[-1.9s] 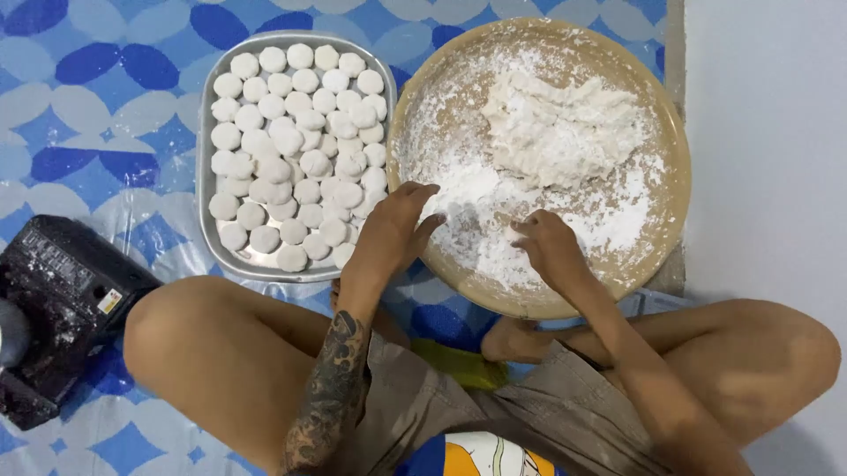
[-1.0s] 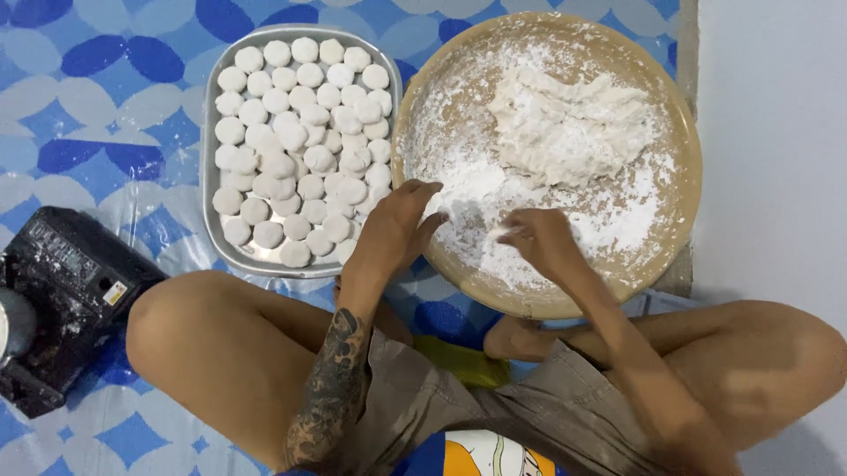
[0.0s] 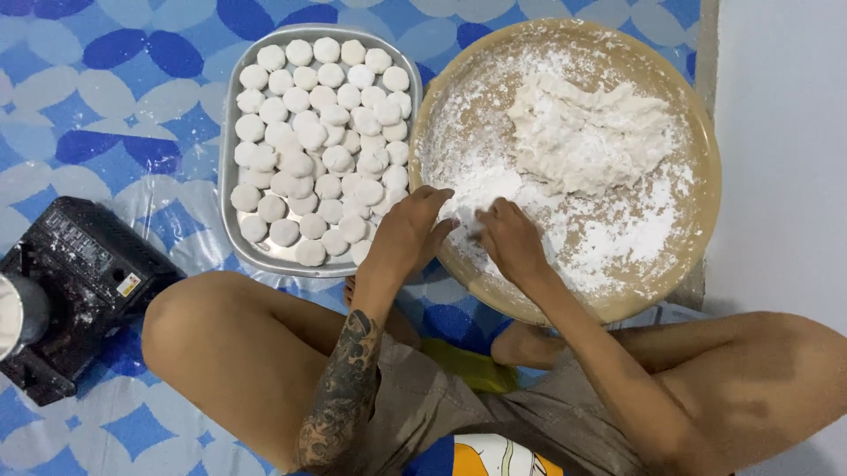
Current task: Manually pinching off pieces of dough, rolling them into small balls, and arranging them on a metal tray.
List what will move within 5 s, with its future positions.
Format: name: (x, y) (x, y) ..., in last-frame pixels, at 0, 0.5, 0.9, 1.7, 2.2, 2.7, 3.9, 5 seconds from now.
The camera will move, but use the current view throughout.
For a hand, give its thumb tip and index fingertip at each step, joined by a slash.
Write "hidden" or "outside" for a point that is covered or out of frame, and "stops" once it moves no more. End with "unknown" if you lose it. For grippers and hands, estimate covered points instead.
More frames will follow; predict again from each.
small white dough ball: (474, 226) (469, 215) (483, 214) (494, 216) (485, 212) (485, 213) (513, 185) (525, 179)
left hand: (447, 221)/(451, 193) (453, 220)/(456, 192) (450, 219)/(452, 191) (446, 225)/(447, 198) (452, 230)/(454, 201) (446, 225)/(447, 198) (507, 184)/(508, 175) (519, 187)/(517, 182)
right hand: (485, 233)/(480, 222) (490, 222)/(483, 220) (482, 219)/(479, 204) (500, 216)/(502, 220) (497, 220)/(489, 203) (486, 218)/(486, 218) (515, 201)/(525, 185) (520, 193)/(534, 176)

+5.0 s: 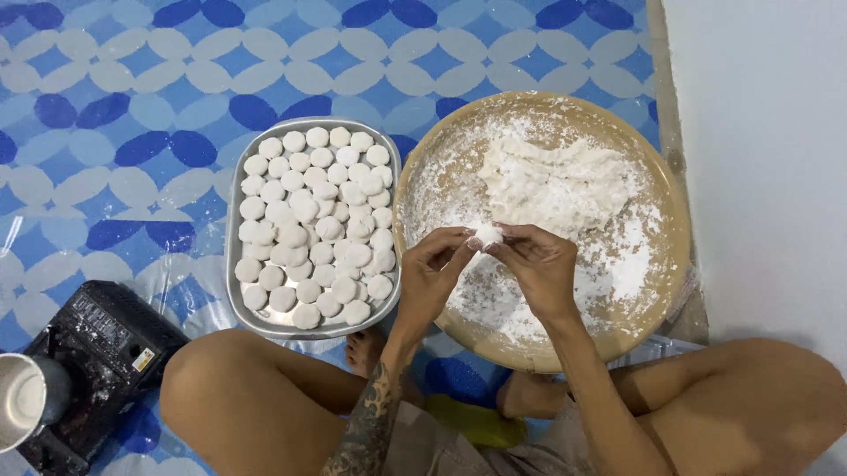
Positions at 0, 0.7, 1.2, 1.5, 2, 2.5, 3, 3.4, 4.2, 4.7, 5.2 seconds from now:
left hand: (479, 243)/(478, 239) (478, 244)/(477, 229) (472, 238)/(471, 224) (471, 237)/(471, 220) (478, 245)/(476, 226) (471, 238)/(472, 233) (473, 239)/(473, 228) (477, 240)/(474, 223) stops

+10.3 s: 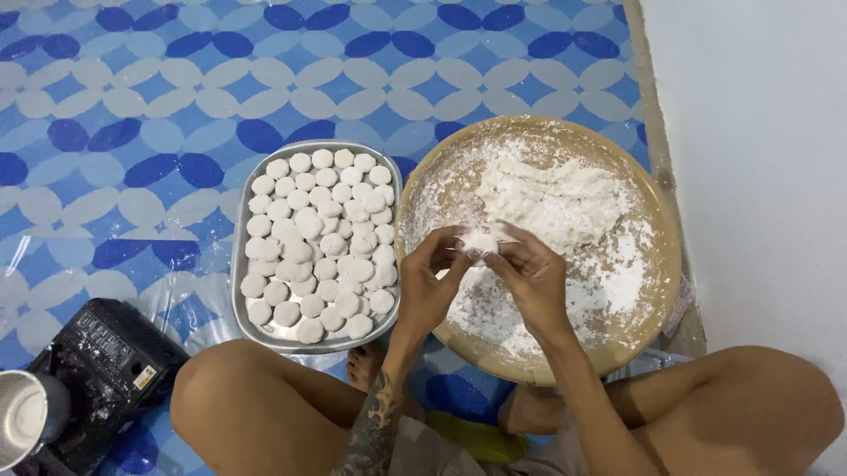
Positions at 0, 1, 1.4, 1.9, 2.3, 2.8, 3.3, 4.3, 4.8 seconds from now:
right hand: (485, 258)/(495, 230) (498, 246)/(507, 232) (498, 246)/(507, 233) (489, 255)/(504, 235) stops

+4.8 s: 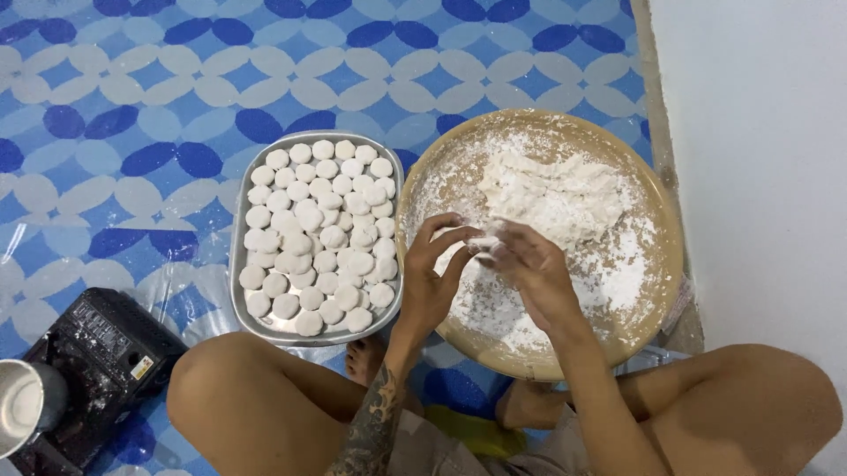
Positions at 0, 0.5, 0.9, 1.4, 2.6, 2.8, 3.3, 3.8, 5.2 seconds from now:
small white dough ball: (484, 242) (486, 239) (484, 245) (476, 248) (471, 245) (473, 245) (475, 248) (463, 248) (363, 170)
left hand: (470, 244)/(478, 230) (478, 249)/(472, 225) (472, 251)/(470, 230) (467, 253)/(463, 237) (462, 254)/(459, 232) (465, 256)/(464, 232) (466, 253)/(465, 234) (446, 257)/(448, 240) (452, 196)/(450, 172)
right hand: (492, 251)/(494, 233) (497, 249)/(506, 235) (484, 254)/(494, 233) (479, 252)/(485, 241) (476, 251)/(480, 238) (481, 251)/(482, 242) (477, 252)/(480, 243) (465, 244)/(466, 239) (487, 174)/(486, 156)

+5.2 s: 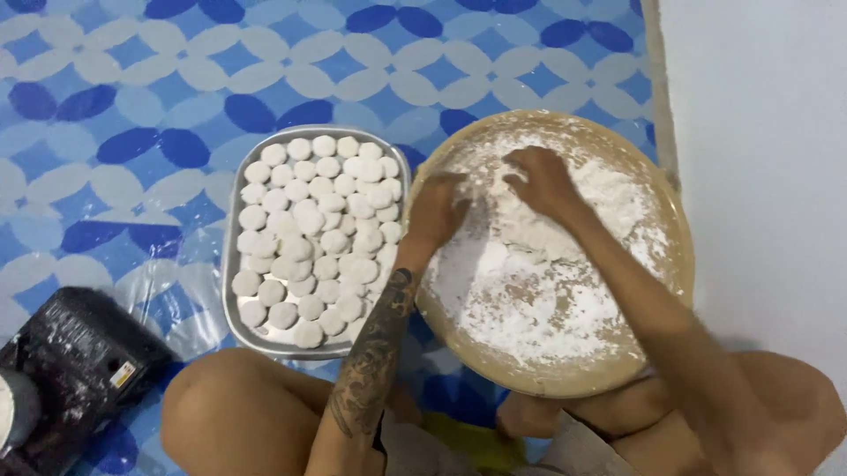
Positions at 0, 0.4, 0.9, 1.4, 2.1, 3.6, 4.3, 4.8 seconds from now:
small white dough piece: hidden hidden hidden hidden hidden (490, 215) (462, 228) (517, 254)
left hand: (466, 202)/(465, 177) (533, 209)/(529, 170) (526, 208)/(527, 183) (529, 206)/(524, 191) (535, 193)/(509, 180) (503, 217)/(499, 207) (476, 231)/(457, 200) (516, 263)/(516, 231)
right hand: (504, 181)/(503, 162) (544, 200)/(547, 177) (547, 207)/(550, 190) (551, 202)/(549, 191) (553, 200)/(550, 192) (545, 202)/(548, 195) (522, 202)/(522, 189) (522, 247)/(516, 243)

